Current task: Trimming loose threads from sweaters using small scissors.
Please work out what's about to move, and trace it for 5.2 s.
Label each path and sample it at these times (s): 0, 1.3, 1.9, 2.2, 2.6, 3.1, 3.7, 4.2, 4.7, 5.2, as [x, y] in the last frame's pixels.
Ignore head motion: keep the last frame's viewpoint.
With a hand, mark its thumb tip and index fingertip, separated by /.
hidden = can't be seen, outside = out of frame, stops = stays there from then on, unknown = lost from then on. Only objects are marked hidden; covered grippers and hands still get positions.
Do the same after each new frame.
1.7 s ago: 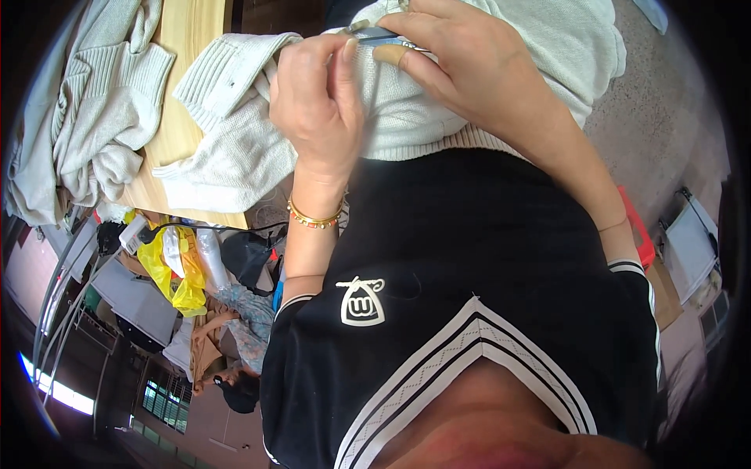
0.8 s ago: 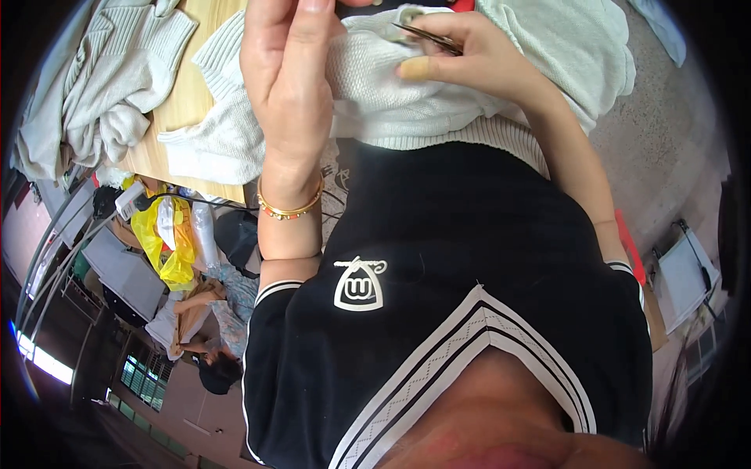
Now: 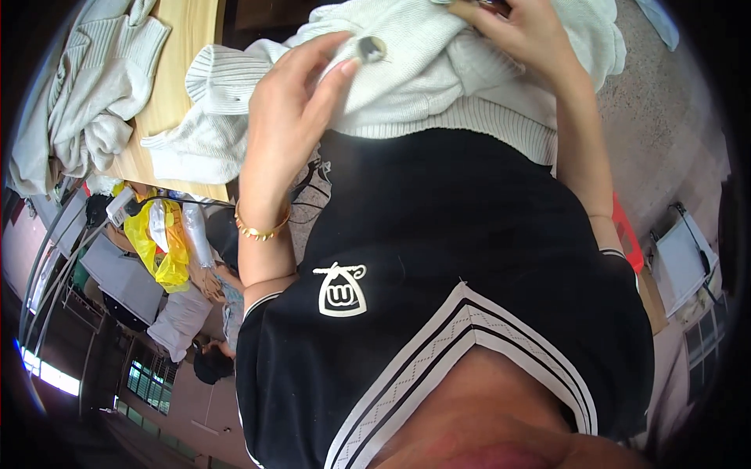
small metal thread snips: [490, 6] [369, 31] [390, 30] [386, 29] [397, 32] [389, 25] [388, 33] [401, 26] [372, 17] [366, 23]
off-white buttoned knit cardigan: [417, 76] [397, 83] [393, 81] [392, 83] [394, 90] [400, 90] stops
left hand: [343, 67]/[339, 41] [334, 36]/[325, 33] [340, 44]/[343, 27] [336, 35]/[338, 24] [343, 31]/[339, 21] [362, 47]/[350, 34] [362, 36]/[357, 28] [348, 31]/[339, 32] [335, 27]/[328, 29] [345, 38]/[336, 37]
right hand: [454, 10]/outside [386, 40]/[362, 15] [401, 44]/[389, 14] [402, 47]/[386, 14] [383, 50]/[381, 18] [380, 32]/[373, 18] [377, 40]/[368, 29] [400, 44]/[390, 14] [388, 28]/[385, 10] [387, 33]/[390, 16]

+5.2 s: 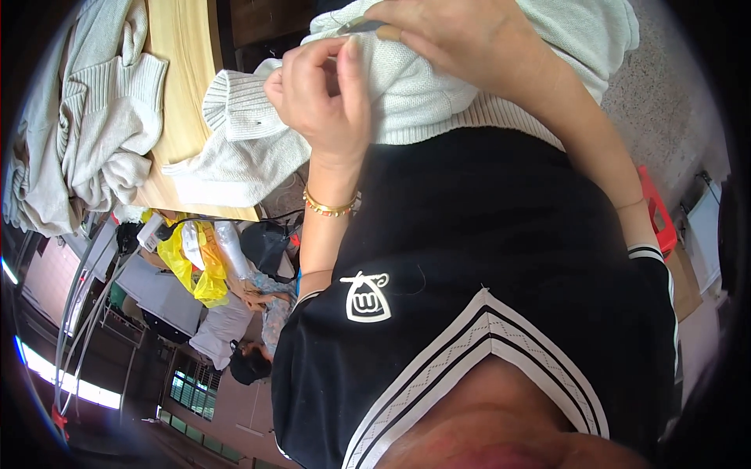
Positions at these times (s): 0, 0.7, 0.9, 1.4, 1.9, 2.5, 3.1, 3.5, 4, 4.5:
small metal thread snips: [368, 26] [426, 16] outside [438, 8] [394, 11] [394, 0] [403, 24] [378, 27] [370, 23] [425, 7]
off-white buttoned knit cardigan: [417, 91] [407, 90] [416, 86] [418, 80] [426, 77] [427, 77] [417, 87] [415, 89] [416, 89] [410, 82]
left hand: [350, 44]/[340, 45] [330, 121]/[319, 104] [301, 111]/[299, 93] [339, 60]/[327, 47] [370, 50]/[345, 35] [380, 40]/[346, 35] [344, 31]/[334, 34] [337, 37]/[327, 38] [347, 39]/[336, 40] [322, 116]/[308, 103]
right hand: [393, 34]/[393, 15] [411, 31]/[402, 9] [497, 2]/outside [423, 19]/outside [388, 24]/[361, 13] [374, 14]/[362, 11] [411, 40]/[389, 5] [391, 37]/[382, 13] [387, 34]/[385, 17] [415, 27]/outside

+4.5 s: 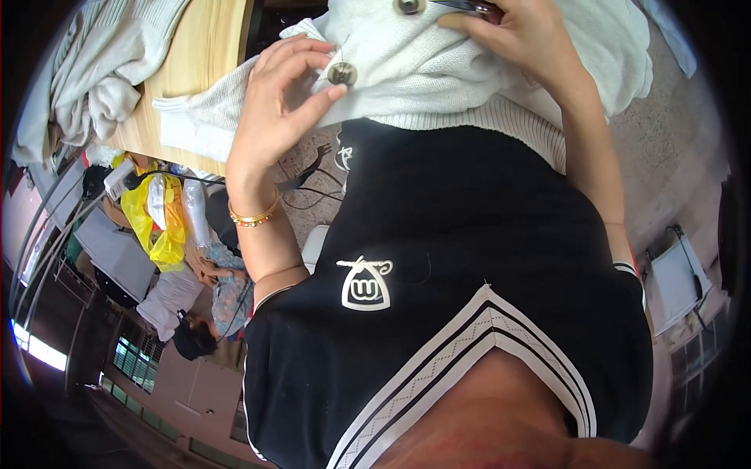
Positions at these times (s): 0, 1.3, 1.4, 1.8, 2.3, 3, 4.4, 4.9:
small metal thread snips: [472, 7] [426, 24] [425, 24] [435, 13] [421, 23] [428, 3] [394, 16] [401, 13]
off-white buttoned knit cardigan: [434, 70] [439, 78] [439, 80] [429, 76] [435, 80] [447, 75] [421, 81] [421, 82]
left hand: [336, 83]/[325, 66] [366, 39]/[378, 26] [369, 39]/[380, 26] [374, 37]/[366, 15] [377, 33]/[374, 15] [385, 24]/[376, 18] [347, 16]/[341, 14] [329, 22]/[326, 13]
right hand: [456, 22]/outside [430, 41]/[414, 8] [425, 37]/[409, 5] [429, 31]/outside [424, 33]/[401, 4] [405, 13]/[394, 6] [406, 31]/[403, 9] [410, 24]/[405, 1]

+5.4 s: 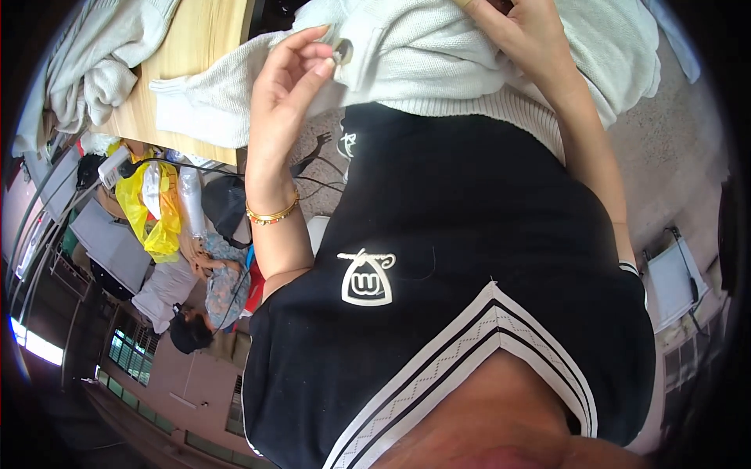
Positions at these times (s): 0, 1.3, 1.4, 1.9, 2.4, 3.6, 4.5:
small metal thread snips: hidden [458, 36] [452, 25] [428, 8] [433, 15] [406, 18] outside
off-white buttoned knit cardigan: [434, 59] [446, 81] [445, 79] [440, 77] [434, 84] [417, 86] [431, 36]
left hand: [324, 63]/[324, 31] [372, 32]/outside [367, 32]/outside [390, 34]/[366, 13] [370, 22]/[359, 15] [365, 23]/[353, 22] [101, 149]/[85, 138]
right hand: outside [455, 38]/outside [450, 31]/outside [403, 18]/[386, 1] [415, 34]/outside [419, 36]/[412, 10] outside

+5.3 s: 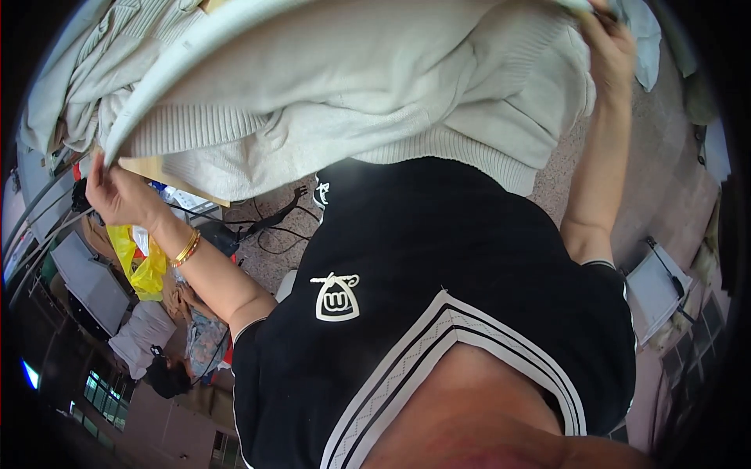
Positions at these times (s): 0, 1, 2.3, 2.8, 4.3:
small metal thread snips: [608, 14] [529, 91] [623, 106] [588, 121] [546, 180]
off-white buttoned knit cardigan: [370, 82] [353, 104] hidden hidden hidden
left hand: [108, 162]/[97, 158] [165, 131]/[166, 118] unknown
right hand: [585, 14]/outside [533, 96]/[511, 76] [606, 91]/[618, 80] [568, 104]/[580, 92] [535, 169]/[542, 163]

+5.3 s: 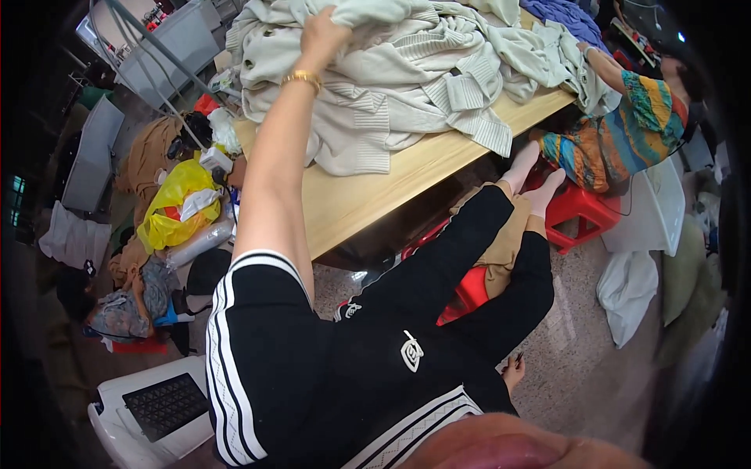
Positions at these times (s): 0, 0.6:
small metal thread snips: [518, 360] [537, 355]
off-white knit sweater: [364, 21] [366, 99]
left hand: [345, 31]/[333, 8] [333, 185]/[340, 145]
right hand: [511, 356]/[519, 352] [529, 350]/[536, 346]

